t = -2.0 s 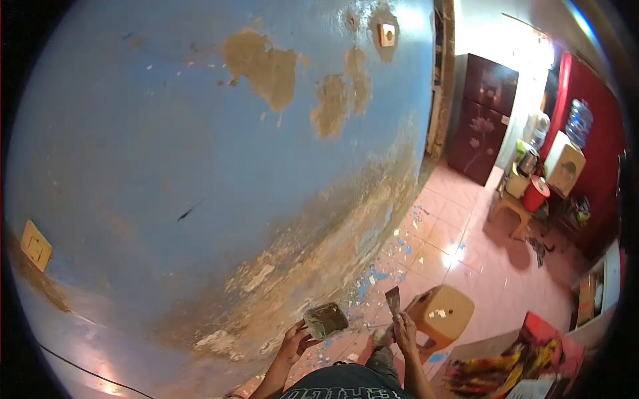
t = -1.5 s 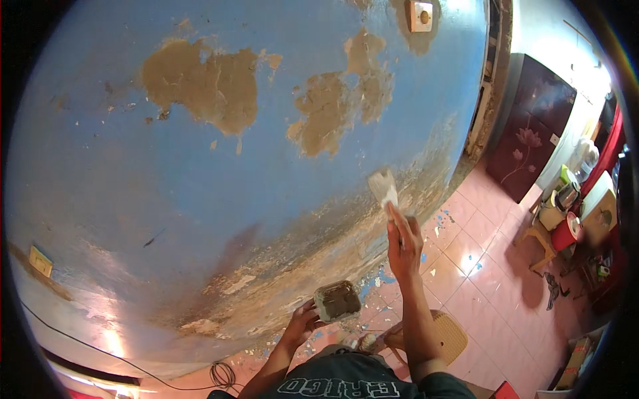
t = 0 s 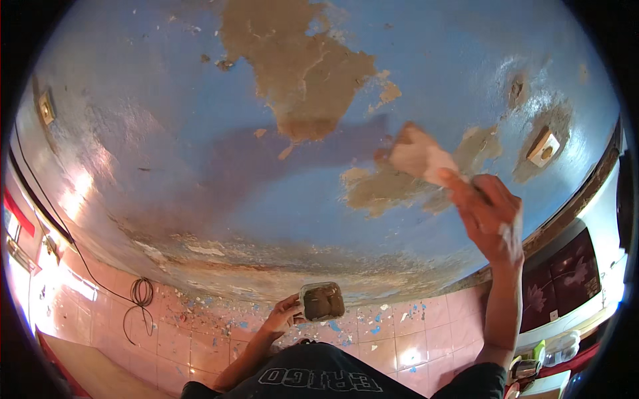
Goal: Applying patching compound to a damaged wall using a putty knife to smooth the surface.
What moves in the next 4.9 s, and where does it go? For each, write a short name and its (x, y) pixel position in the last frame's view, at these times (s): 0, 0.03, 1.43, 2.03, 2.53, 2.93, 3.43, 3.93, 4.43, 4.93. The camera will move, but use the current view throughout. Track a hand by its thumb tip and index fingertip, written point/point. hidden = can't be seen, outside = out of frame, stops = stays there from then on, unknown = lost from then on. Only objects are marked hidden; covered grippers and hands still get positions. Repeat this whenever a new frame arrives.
metal putty knife: (427, 160) (439, 158) (409, 88) (403, 108) (397, 215) (413, 310) (384, 311) (378, 312) (377, 311) (507, 209)
small plastic tub of patching compound: (321, 301) (321, 302) (321, 301) (315, 303) (323, 306) (363, 297) (373, 307) (371, 308) (366, 303) (361, 299)
left hand: (300, 306)/(305, 293) (299, 306)/(305, 294) (300, 306)/(305, 294) (294, 306)/(300, 294) (302, 306)/(308, 294) (343, 299)/(342, 283) (360, 311)/(357, 290) (359, 315)/(356, 292) (354, 309)/(352, 290) (344, 302)/(341, 287)
right hand: (453, 195)/(438, 173) (461, 196)/(449, 172) (434, 135)/(432, 99) (415, 158)/(413, 129) (404, 253)/(417, 230) (415, 328)/(411, 323) (388, 328)/(391, 320) (380, 327)/(377, 326) (383, 327)/(374, 333) (498, 251)/(494, 233)

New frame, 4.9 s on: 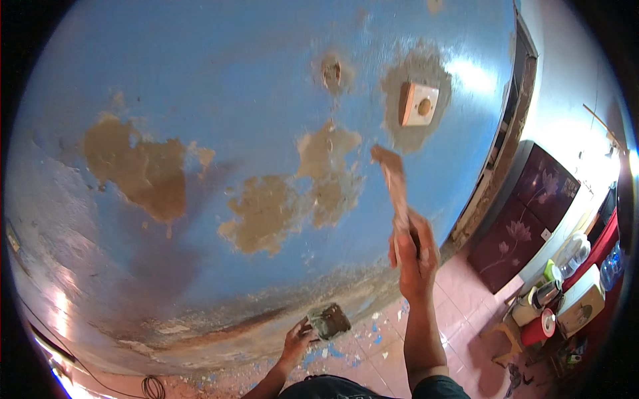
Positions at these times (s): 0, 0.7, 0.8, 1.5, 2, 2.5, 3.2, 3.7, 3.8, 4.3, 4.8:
metal putty knife: (395, 185) (337, 108) (334, 111) (351, 126) (355, 116) (369, 92) (417, 71) (353, 95) (345, 112) (346, 87) (324, 146)
small plastic tub of patching compound: (329, 321) (318, 321) (319, 322) (330, 324) (334, 324) (331, 322) (336, 321) (334, 330) (325, 332) (318, 341) (314, 338)
left hand: (313, 331)/(306, 318) (304, 330)/(296, 318) (305, 329)/(299, 318) (316, 331)/(311, 318) (318, 330)/(313, 317) (316, 329)/(309, 316) (322, 328)/(317, 315) (317, 336)/(314, 322) (310, 338)/(308, 324) (300, 346)/(299, 331) (296, 343)/(296, 329)
right hand: (402, 230)/(395, 214) (346, 152)/(345, 122) (348, 161)/(344, 129) (374, 168)/(370, 134) (379, 163)/(370, 133) (414, 121)/(391, 92) (445, 109)/(431, 84) (352, 147)/(357, 110) (346, 166)/(350, 130) (332, 136)/(345, 101) (318, 190)/(327, 151)

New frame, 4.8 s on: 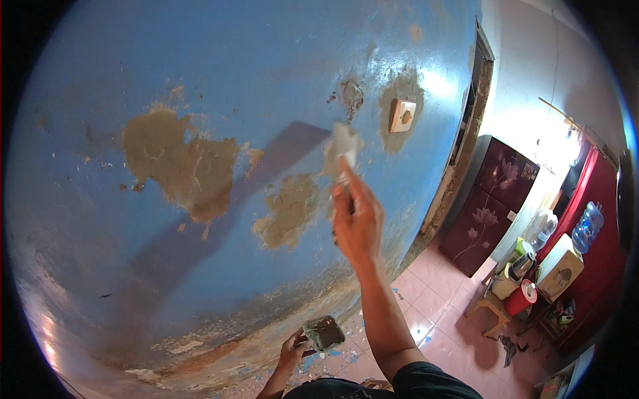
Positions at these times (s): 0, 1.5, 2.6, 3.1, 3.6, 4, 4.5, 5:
metal putty knife: (344, 152) (347, 131) (440, 62) (415, 44) (426, 35) (429, 53) (425, 52) (429, 46)
small plastic tub of patching compound: (323, 333) (326, 336) (322, 326) (327, 320) (340, 316) stops
left hand: (309, 341)/(304, 329) (312, 343)/(306, 330) (309, 332)/(302, 320) (313, 326)/(307, 317) (326, 322)/(320, 310) stops
right hand: (340, 187)/(347, 155) (357, 164)/(351, 139) (441, 84)/(439, 71) (412, 64)/(411, 52) (425, 52)/(424, 40) (435, 71)/(431, 59) (430, 72)/(425, 62) (431, 66)/(427, 56)

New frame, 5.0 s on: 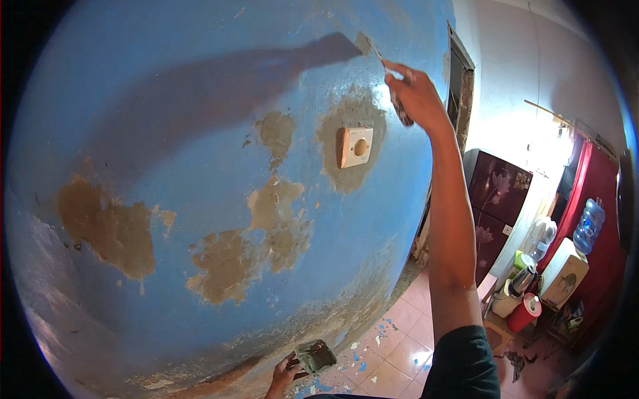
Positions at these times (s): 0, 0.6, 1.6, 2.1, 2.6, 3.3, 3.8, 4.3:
metal putty knife: (380, 58) (385, 45) (300, 169) (296, 153) (295, 146) (339, 256) (343, 373) (366, 367)
small plastic tub of patching compound: (315, 356) (318, 359) (303, 369) (304, 377) (300, 380) (289, 382) outside (295, 383)
left hand: (300, 364)/(296, 354) (303, 366)/(297, 355) (289, 377)/(283, 366) (287, 384)/(281, 372) (284, 387)/(279, 374) (272, 393)/(267, 378) outside/(246, 396) (278, 389)/(276, 377)
right hand: (385, 82)/(381, 71) (389, 61)/(386, 52) (314, 209)/(306, 183) (289, 199)/(295, 165) (299, 201)/(299, 164) (338, 284)/(343, 263) (347, 379)/(345, 375) (366, 376)/(362, 375)

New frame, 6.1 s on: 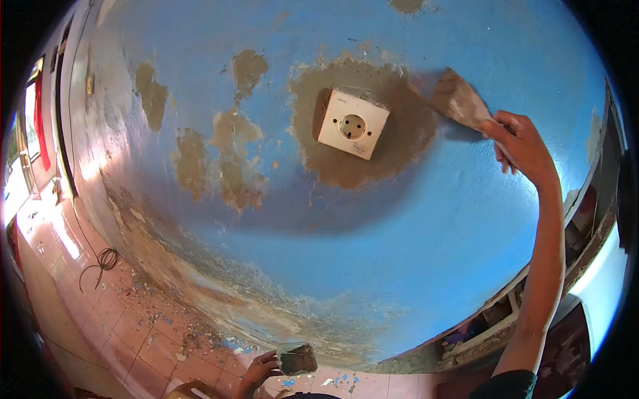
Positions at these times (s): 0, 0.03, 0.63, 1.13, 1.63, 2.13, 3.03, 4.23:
metal putty knife: (464, 104) (476, 109) (429, 77) (344, 41) (435, 77) (476, 121) (269, 364) outside
small plastic tub of patching compound: (297, 358) (297, 358) (276, 363) (264, 361) (273, 362) (258, 366) outside (220, 385)
left hand: (279, 362)/(282, 352) (278, 362)/(281, 352) (257, 367)/(259, 356) (245, 365)/(248, 354) (253, 366)/(256, 354) (238, 372)/(237, 359) outside (203, 397)/(197, 383)
right hand: (479, 117)/(490, 140) (491, 123)/(500, 145) (443, 86)/(465, 106) (364, 51)/(394, 65) (451, 87)/(471, 109) (494, 146)/(498, 171) (277, 373)/(281, 375) outside

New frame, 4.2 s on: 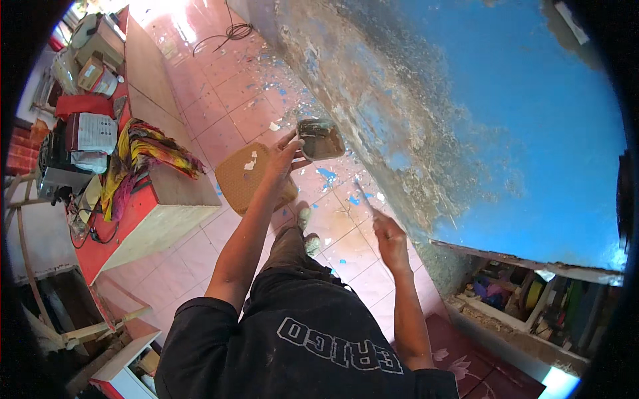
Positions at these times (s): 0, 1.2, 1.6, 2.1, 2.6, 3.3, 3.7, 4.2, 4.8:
metal putty knife: (365, 198) (306, 188) (327, 231) (339, 232) (349, 232) (344, 239) (350, 241) stops
small plastic tub of patching compound: (321, 140) (300, 162) (231, 141) (200, 195) (181, 198) (153, 211) (138, 216) stops
left hand: (295, 143)/(294, 130) (277, 161)/(278, 148) (213, 151)/(220, 145) (186, 209)/(185, 198) (168, 215)/(168, 200) (146, 231)/(144, 222) (136, 235)/(134, 231) stops
right hand: (371, 222)/(368, 210) (314, 214)/(311, 200) (333, 250)/(335, 239) (350, 256)/(355, 250) (355, 234)/(361, 229) (347, 249)/(351, 244) (350, 252)/(357, 249) (345, 255)/(352, 253) (349, 256)/(354, 255)

